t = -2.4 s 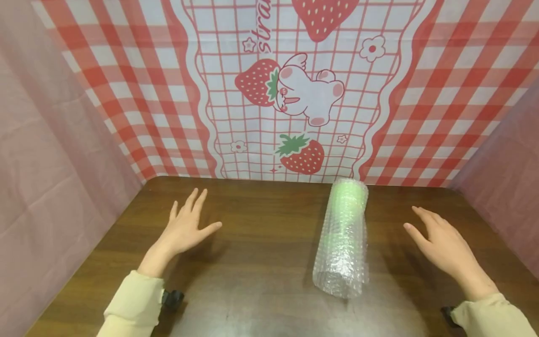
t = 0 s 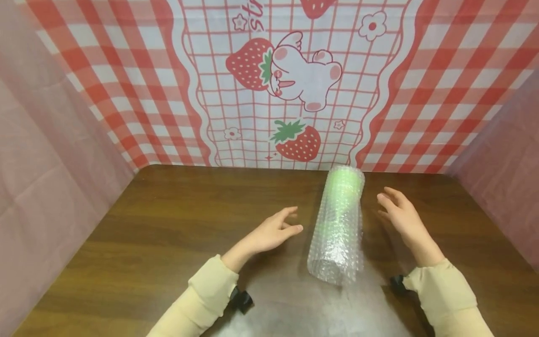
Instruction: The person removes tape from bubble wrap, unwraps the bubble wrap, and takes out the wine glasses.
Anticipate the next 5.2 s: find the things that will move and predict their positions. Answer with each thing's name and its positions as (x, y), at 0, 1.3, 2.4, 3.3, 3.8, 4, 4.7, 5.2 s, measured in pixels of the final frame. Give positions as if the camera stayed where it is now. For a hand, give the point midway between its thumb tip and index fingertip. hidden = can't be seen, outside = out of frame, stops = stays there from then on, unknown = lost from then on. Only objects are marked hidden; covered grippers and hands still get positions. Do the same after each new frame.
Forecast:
clear bubble wrap sheet: (338, 227) (339, 226) (328, 229) (317, 235) (312, 238) (309, 239) (301, 243) (301, 248)
green plastic wine glass: (342, 202) (342, 202) (329, 202) (316, 206) (311, 208) (311, 209) (303, 212) (301, 216)
left hand: (304, 216) (323, 229) (317, 225) (307, 217) (302, 216) (301, 216) (293, 213) (293, 216)
right hand: (386, 191) (367, 192) (350, 195) (337, 201) (332, 204) (330, 205) (322, 209) (320, 211)

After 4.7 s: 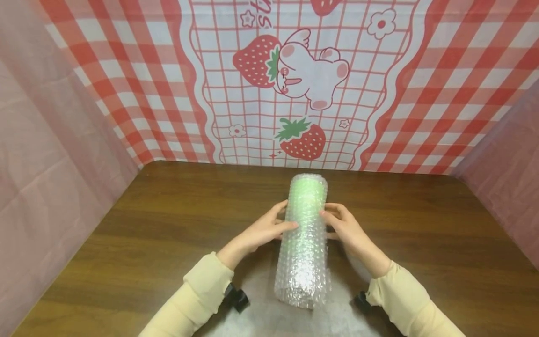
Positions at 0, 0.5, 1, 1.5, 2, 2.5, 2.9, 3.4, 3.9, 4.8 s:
clear bubble wrap sheet: (304, 242) (305, 246) (304, 250) (304, 252) (301, 252) (299, 252) (295, 252) (295, 251) (298, 255) (299, 256)
green plastic wine glass: (307, 211) (305, 215) (304, 218) (304, 219) (302, 219) (301, 218) (297, 219) (296, 219) (300, 221) (301, 222)
left hand: (297, 211) (297, 214) (296, 217) (297, 219) (294, 220) (290, 219) (286, 219) (288, 218) (292, 220) (294, 223)
right hand: (327, 207) (325, 210) (324, 213) (324, 215) (325, 217) (323, 225) stops

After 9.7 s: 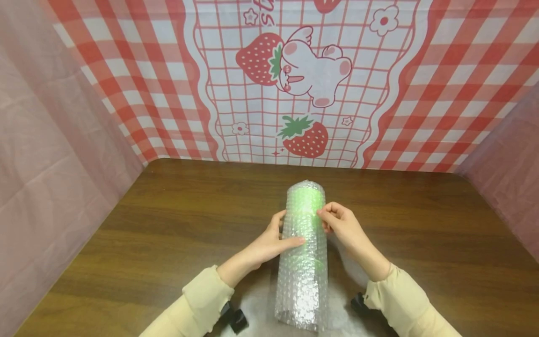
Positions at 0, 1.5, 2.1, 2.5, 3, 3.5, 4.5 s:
left hand: (299, 222) (307, 207) (301, 202) (296, 202) (293, 199) stops
right hand: (323, 214) (312, 212) (313, 212) (313, 212) (314, 211) (316, 213) (314, 206)

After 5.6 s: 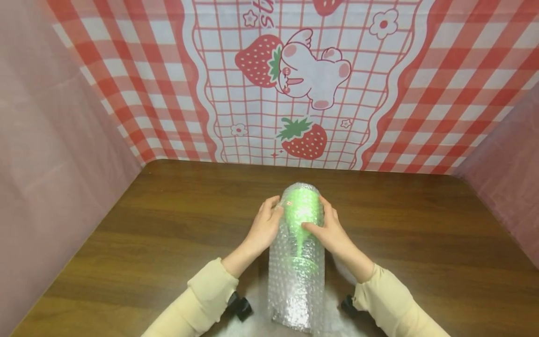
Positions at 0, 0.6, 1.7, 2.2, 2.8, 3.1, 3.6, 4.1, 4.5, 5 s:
left hand: (285, 200) (281, 200) (284, 199) (289, 182) (292, 184) (290, 185) (285, 184) (280, 185) (276, 187) (272, 188)

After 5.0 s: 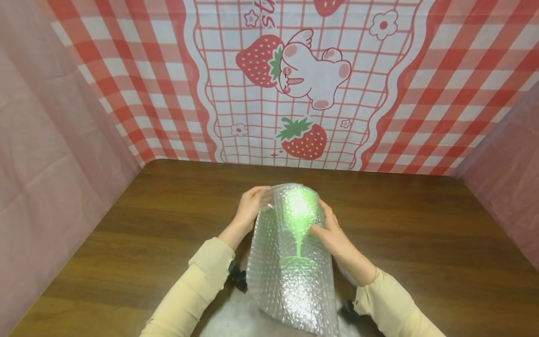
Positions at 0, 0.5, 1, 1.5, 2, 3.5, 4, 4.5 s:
green plastic wine glass: (299, 223) (300, 223) (301, 223) (302, 224) (304, 224) (314, 229) stops
left hand: (272, 188) (266, 189) (264, 189) (262, 195) (261, 200) (275, 193) (274, 194) (269, 193)

